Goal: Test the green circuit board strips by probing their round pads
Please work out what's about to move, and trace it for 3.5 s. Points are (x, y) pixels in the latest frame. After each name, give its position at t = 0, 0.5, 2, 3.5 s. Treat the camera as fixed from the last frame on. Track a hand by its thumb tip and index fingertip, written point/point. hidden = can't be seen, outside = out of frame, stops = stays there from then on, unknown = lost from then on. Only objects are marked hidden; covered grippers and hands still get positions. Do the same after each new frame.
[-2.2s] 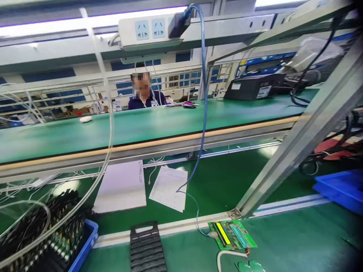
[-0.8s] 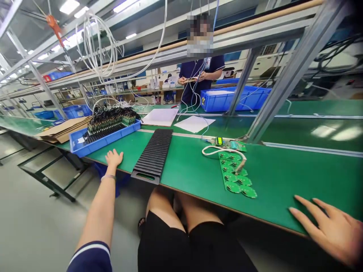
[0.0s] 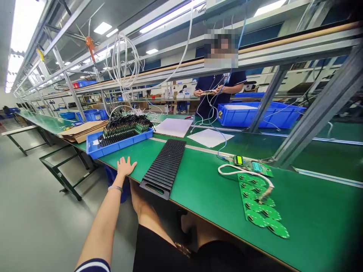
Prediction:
black slotted rack: (166, 163) (166, 163) (166, 163) (146, 158)
test probe with white cable: (265, 194) (265, 194) (265, 194) (259, 199)
left hand: (136, 163)/(128, 158) (133, 161)/(127, 156) (165, 159)/(164, 150) (161, 155)/(159, 148)

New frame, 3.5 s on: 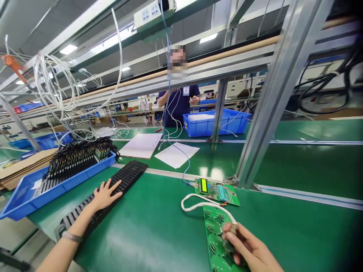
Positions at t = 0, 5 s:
black slotted rack: (108, 195) (111, 188)
test probe with white cable: (231, 236) (210, 220)
right hand: (225, 231)/(223, 231) (206, 223)/(208, 229)

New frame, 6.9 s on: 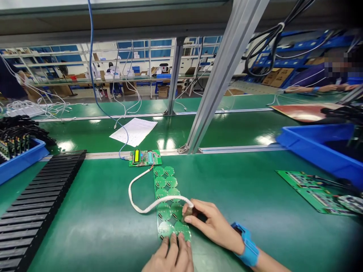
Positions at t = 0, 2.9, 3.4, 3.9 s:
test probe with white cable: (188, 212) (188, 214) (187, 214) (176, 213)
right hand: (184, 216)/(186, 218) (183, 219)/(185, 220) (183, 219)/(186, 221) (171, 218)/(171, 217)

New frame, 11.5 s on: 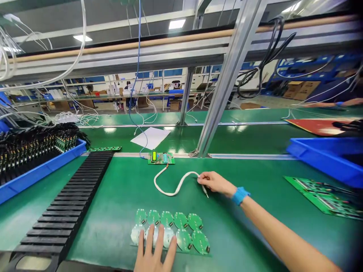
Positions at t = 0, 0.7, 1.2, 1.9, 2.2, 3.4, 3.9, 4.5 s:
test probe with white cable: (203, 186) (196, 171) (199, 169) (202, 166) (197, 173) (192, 177) (191, 176) (189, 176)
green circuit board strip with round pads: hidden (174, 209) (172, 196) (167, 197) (167, 200) (183, 221) stops
right hand: (195, 177)/(201, 178) (196, 164)/(197, 164) (196, 166)/(198, 165) (202, 161)/(203, 164) (196, 168)/(198, 170) (190, 175)/(191, 174) (188, 176)/(190, 175) (184, 178)/(185, 177)

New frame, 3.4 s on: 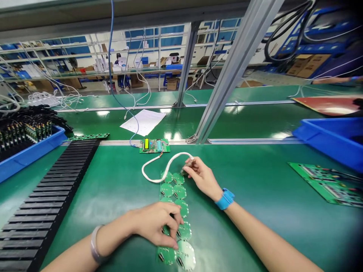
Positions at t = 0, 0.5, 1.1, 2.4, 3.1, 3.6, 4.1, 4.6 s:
test probe with white cable: (187, 167) (186, 166) (183, 166) (181, 165) (181, 165) (181, 165) (181, 165) (172, 163)
green circuit board strip with round pads: (175, 217) (176, 215) (176, 216) (174, 200) (174, 200) (174, 200) (173, 200) (174, 204)
left hand: (180, 259)/(174, 243) (184, 257)/(176, 246) (182, 254)/(176, 245) (167, 224)/(178, 206) (172, 225)/(178, 205) (171, 229)/(178, 205) (169, 240)/(179, 205) (171, 246)/(178, 205)
right hand: (185, 166)/(186, 163) (183, 166)/(184, 164) (178, 168)/(179, 167) (177, 168)/(177, 167) (177, 168)/(176, 167) (177, 168)/(177, 167) (177, 169)/(177, 167) (168, 165)/(170, 164)

